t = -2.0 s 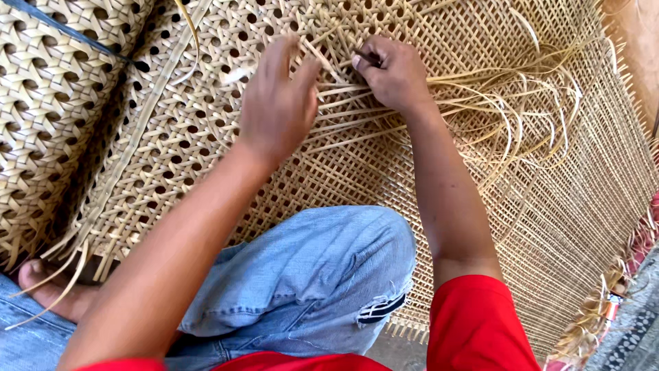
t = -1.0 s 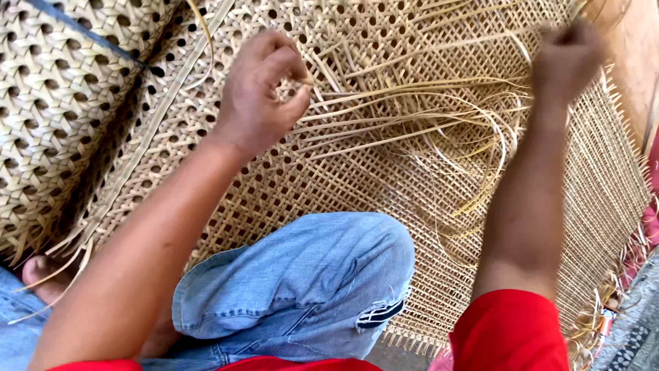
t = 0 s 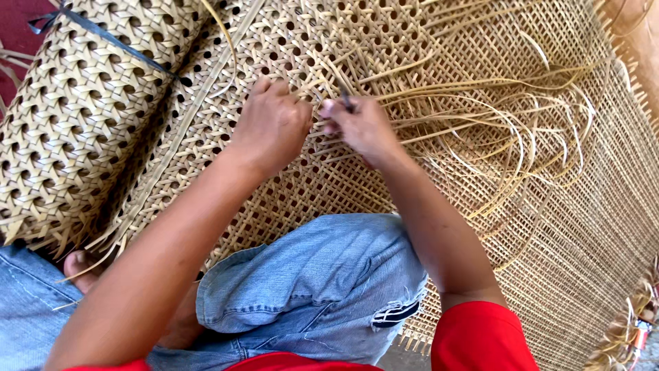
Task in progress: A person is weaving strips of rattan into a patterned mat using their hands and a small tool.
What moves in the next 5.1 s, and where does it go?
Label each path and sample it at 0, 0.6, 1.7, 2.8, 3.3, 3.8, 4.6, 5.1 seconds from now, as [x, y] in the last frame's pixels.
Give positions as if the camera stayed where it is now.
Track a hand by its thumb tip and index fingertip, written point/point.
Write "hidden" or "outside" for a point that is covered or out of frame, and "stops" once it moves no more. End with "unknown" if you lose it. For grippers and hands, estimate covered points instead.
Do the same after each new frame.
red-handled weaving tool: [347, 102] [280, 166] [302, 174] [350, 82] [356, 79] [348, 82] [358, 81] [361, 80]
long thin rattan strip: [394, 70] [384, 73] [108, 171] [95, 146] [115, 147] [125, 151] [126, 166] [164, 108]
left hand: [311, 121]/[298, 127] [307, 127]/[297, 149] [255, 177]/[293, 141] [298, 106]/[295, 93] [301, 97]/[298, 105] [286, 61]/[288, 42] [278, 80]/[280, 76] [329, 97]/[322, 105]
right hand: [326, 107]/[322, 110] [260, 186]/[262, 191] [295, 181]/[279, 171] [347, 78]/[353, 71] [347, 75]/[353, 70] [337, 82]/[339, 73] [345, 80]/[356, 77] [350, 84]/[358, 83]

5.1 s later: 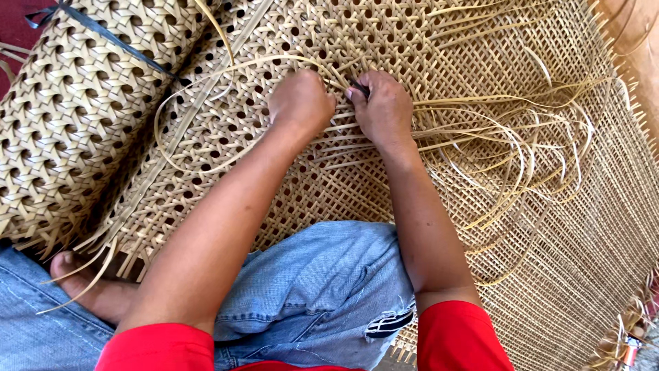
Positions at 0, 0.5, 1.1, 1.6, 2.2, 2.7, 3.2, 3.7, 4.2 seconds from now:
red-handled weaving tool: [364, 90] [391, 97] [427, 107] [431, 84] [429, 88] [428, 94] [377, 87] [370, 89] [384, 107]
long thin rattan strip: [162, 111] [168, 89] [165, 100] [161, 100] [156, 96] [155, 98] [154, 96] stops
left hand: [330, 106]/[323, 113] [324, 101]/[327, 97] [319, 98]/[312, 96] [318, 99]/[311, 93] [316, 96]/[312, 95] [313, 98]/[311, 99] [317, 98]/[312, 98] stops
right hand: [351, 94]/[359, 93] [389, 73]/[399, 83] [363, 95]/[371, 97] [370, 89]/[373, 96] [363, 97]/[372, 102] [364, 94]/[375, 94] [352, 99]/[371, 99] [357, 89]/[367, 82] [349, 94]/[367, 90]

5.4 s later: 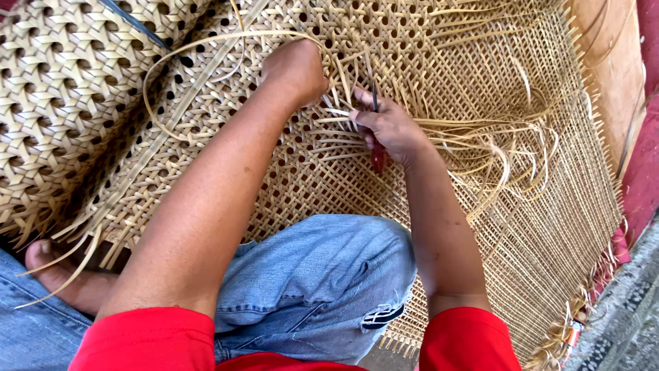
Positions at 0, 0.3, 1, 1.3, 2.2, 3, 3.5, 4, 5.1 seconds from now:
red-handled weaving tool: [377, 134] [379, 133] [380, 129] [373, 122] hidden hidden [385, 86] [405, 87] [426, 92]
long thin rattan strip: [153, 68] [163, 44] [170, 42] [172, 52] [356, 43] [461, 69] hidden hidden hidden
left hand: [317, 90]/[314, 85] [305, 85]/[310, 62] [322, 85]/[324, 74] [320, 91]/[318, 94] [357, 29]/[353, 37] [333, 86]/[332, 82] [331, 86]/[320, 74] [337, 83]/[325, 81] [341, 86]/[334, 85]
right hand: [354, 116]/[354, 93] [356, 117]/[352, 94] [367, 99]/[353, 95] [357, 91]/[359, 93] [402, 89]/[410, 108] [580, 57]/[575, 49] [371, 92]/[377, 82] [384, 83]/[393, 88] [396, 77]/[395, 85]

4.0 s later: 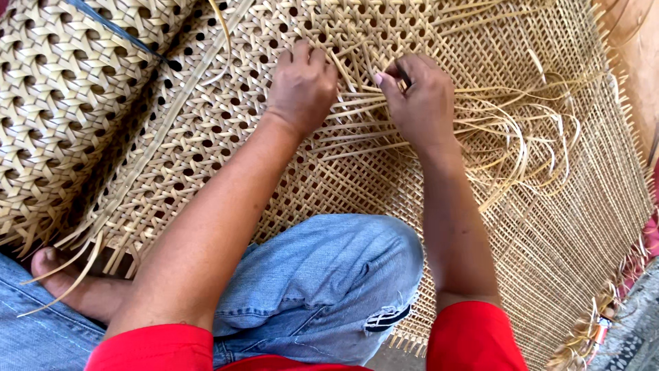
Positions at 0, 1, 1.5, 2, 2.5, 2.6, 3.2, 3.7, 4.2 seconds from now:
red-handled weaving tool: [404, 78] [424, 83] [369, 85] [377, 81] [327, 84] [335, 81] [448, 78] [369, 55] [344, 61]
right hand: [380, 76]/[391, 80] [391, 69]/[390, 77] [340, 102]/[355, 81] [368, 92]/[369, 87] [320, 104]/[337, 91] [323, 100]/[351, 79] [419, 49]/[425, 32] [354, 94]/[371, 77] [359, 87]/[366, 78]

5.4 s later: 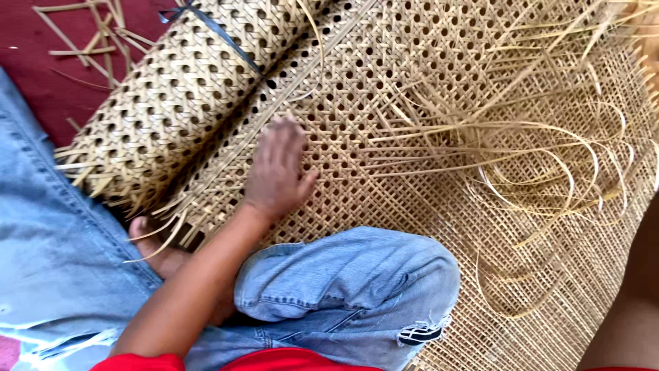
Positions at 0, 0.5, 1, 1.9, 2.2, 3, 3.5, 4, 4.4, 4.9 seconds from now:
red-handled weaving tool: hidden [379, 110] [518, 151] [324, 136] [328, 126] [373, 87] [372, 88] [387, 87] [381, 94] [383, 98]
long thin rattan strip: [318, 41] [321, 96] [259, 103] [57, 15] [52, 44] [55, 75] [62, 81] [73, 84] [74, 84] [75, 70]
left hand: [322, 172]/[308, 130] [309, 92]/[310, 90] [228, 72]/[215, 73] [293, 154]/[290, 146] [292, 132]/[287, 131] [288, 116]/[288, 126] [297, 112]/[293, 120] [299, 114]/[293, 118] [299, 113]/[291, 116] [298, 117]/[285, 117]
right hand: [633, 74]/[626, 90] [338, 101]/[334, 96] [488, 114]/[481, 128] [306, 147]/[306, 144] [310, 127]/[323, 126] [312, 96]/[329, 105] [316, 100]/[332, 107] [342, 101]/[352, 102] [335, 98]/[348, 106] [327, 97]/[339, 107]

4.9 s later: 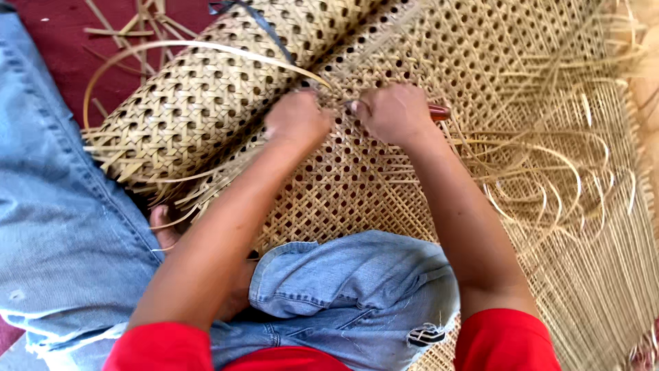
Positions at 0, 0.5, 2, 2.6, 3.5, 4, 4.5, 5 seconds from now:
red-handled weaving tool: [417, 110] [412, 126] [435, 96] [461, 88] [391, 93] [457, 114] [455, 89] [473, 103]
long thin rattan strip: [124, 54] [215, 45] [196, 80] [204, 28] [195, 93] [198, 91] [193, 93] [202, 102]
left hand: [329, 120]/[315, 118] [369, 132]/[369, 106] [336, 115]/[342, 111] [339, 103]/[338, 106] [352, 119]/[353, 121] [346, 120]/[349, 128] [344, 117]/[355, 121] [358, 111]/[360, 110]
right hand: [364, 104]/[372, 114] [390, 130]/[390, 132] [377, 99]/[384, 109] [445, 92]/[445, 96] [371, 110]/[381, 112] [390, 96]/[404, 110] [396, 94]/[407, 108] [468, 108]/[465, 105]

